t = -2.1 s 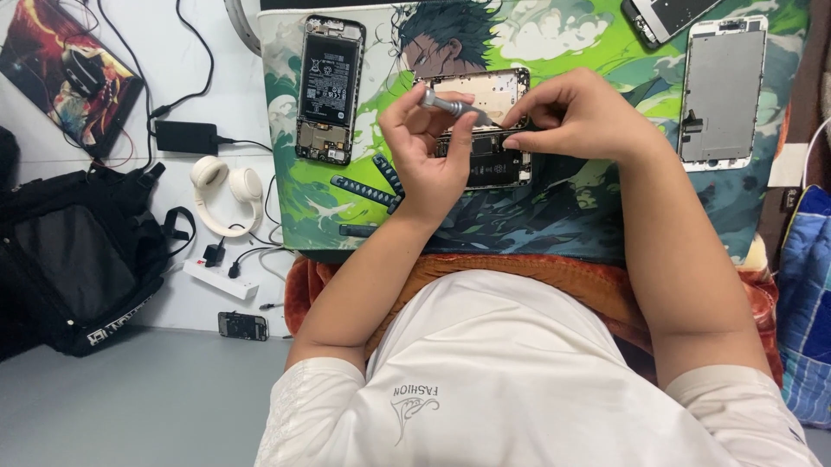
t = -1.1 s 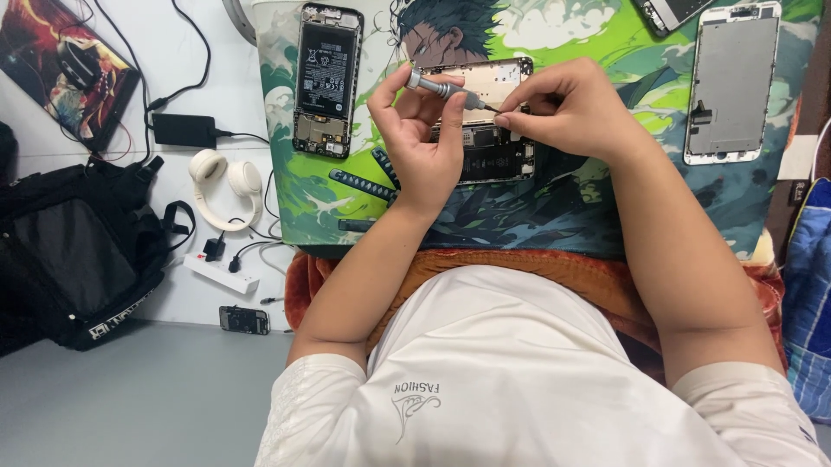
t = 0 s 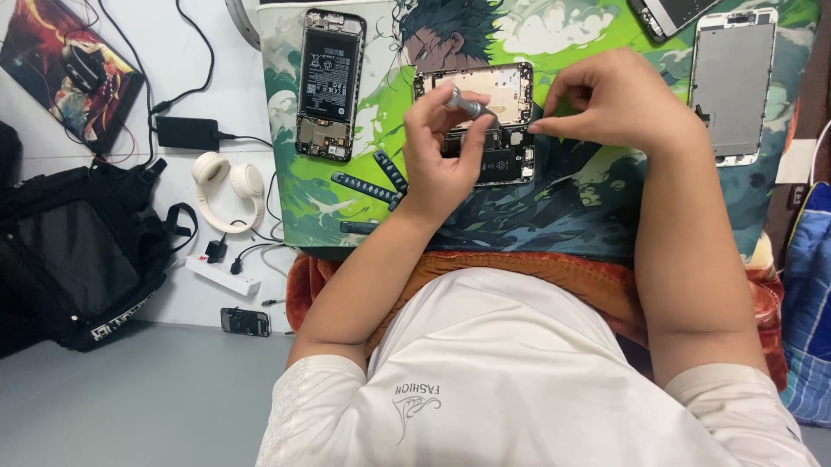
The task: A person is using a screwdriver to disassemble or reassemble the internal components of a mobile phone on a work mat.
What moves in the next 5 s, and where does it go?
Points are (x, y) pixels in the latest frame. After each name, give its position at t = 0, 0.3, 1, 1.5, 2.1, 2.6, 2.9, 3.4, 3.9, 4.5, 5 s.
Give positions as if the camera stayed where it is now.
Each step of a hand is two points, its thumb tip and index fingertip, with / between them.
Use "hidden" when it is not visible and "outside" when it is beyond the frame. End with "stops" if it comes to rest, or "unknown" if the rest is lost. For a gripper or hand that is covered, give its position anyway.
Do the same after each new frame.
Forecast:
silver precision screwdriver: (473, 109) (499, 121) (519, 135) (524, 138) (526, 142) (525, 143) (531, 148) hidden hidden hidden (513, 127)
left hand: (488, 123)/(455, 90) (513, 139)/(490, 103) (531, 154)/(517, 118) (536, 156)/(528, 121) (536, 159)/(531, 127) (537, 158)/(532, 126) (539, 159)/(540, 133) (549, 154)/(550, 156) (548, 159)/(556, 167) (568, 164)/(556, 158) (529, 146)/(518, 107)

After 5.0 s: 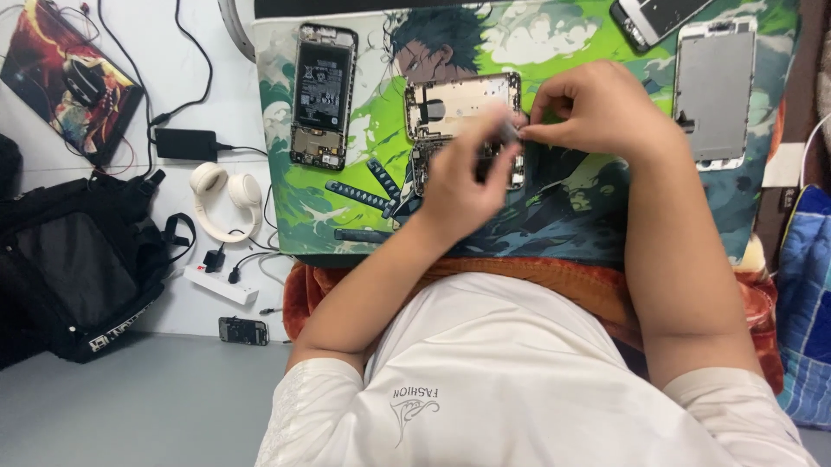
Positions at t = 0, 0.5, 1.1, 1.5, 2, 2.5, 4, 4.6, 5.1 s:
silver precision screwdriver: (504, 134) (434, 83) (450, 76) (453, 76) (449, 79) (445, 77) (507, 133) (509, 128) (508, 124)
left hand: (520, 151)/(507, 114) (451, 93)/(405, 60) (467, 93)/(435, 57) (471, 92)/(438, 53) (464, 89)/(419, 54) (460, 88)/(413, 56) (519, 152)/(501, 116) (521, 147)/(508, 108) (554, 156)/(547, 146)
right hand: (528, 131)/(543, 132) (525, 130)/(545, 128) (510, 99)/(512, 101) (502, 104)/(504, 104) (496, 109)/(498, 102) (487, 107)/(496, 105) (521, 125)/(548, 120) (524, 125)/(546, 121) (531, 121)/(542, 128)

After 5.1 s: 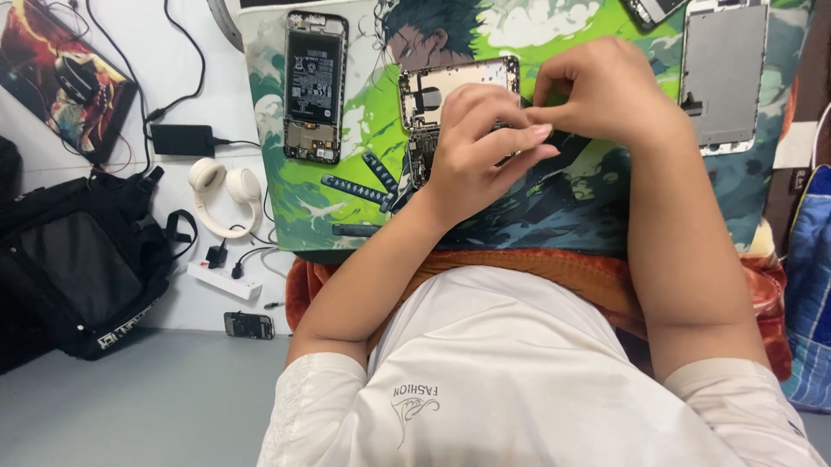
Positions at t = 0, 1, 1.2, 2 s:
silver precision screwdriver: (506, 113) (505, 104) (423, 63) (451, 65)
left hand: (553, 146)/(546, 135) (516, 125)/(505, 86) (439, 76)/(397, 34) (467, 86)/(435, 40)
right hand: (530, 108)/(542, 115) (517, 117)/(544, 111) (520, 118)/(543, 113) (494, 102)/(499, 101)

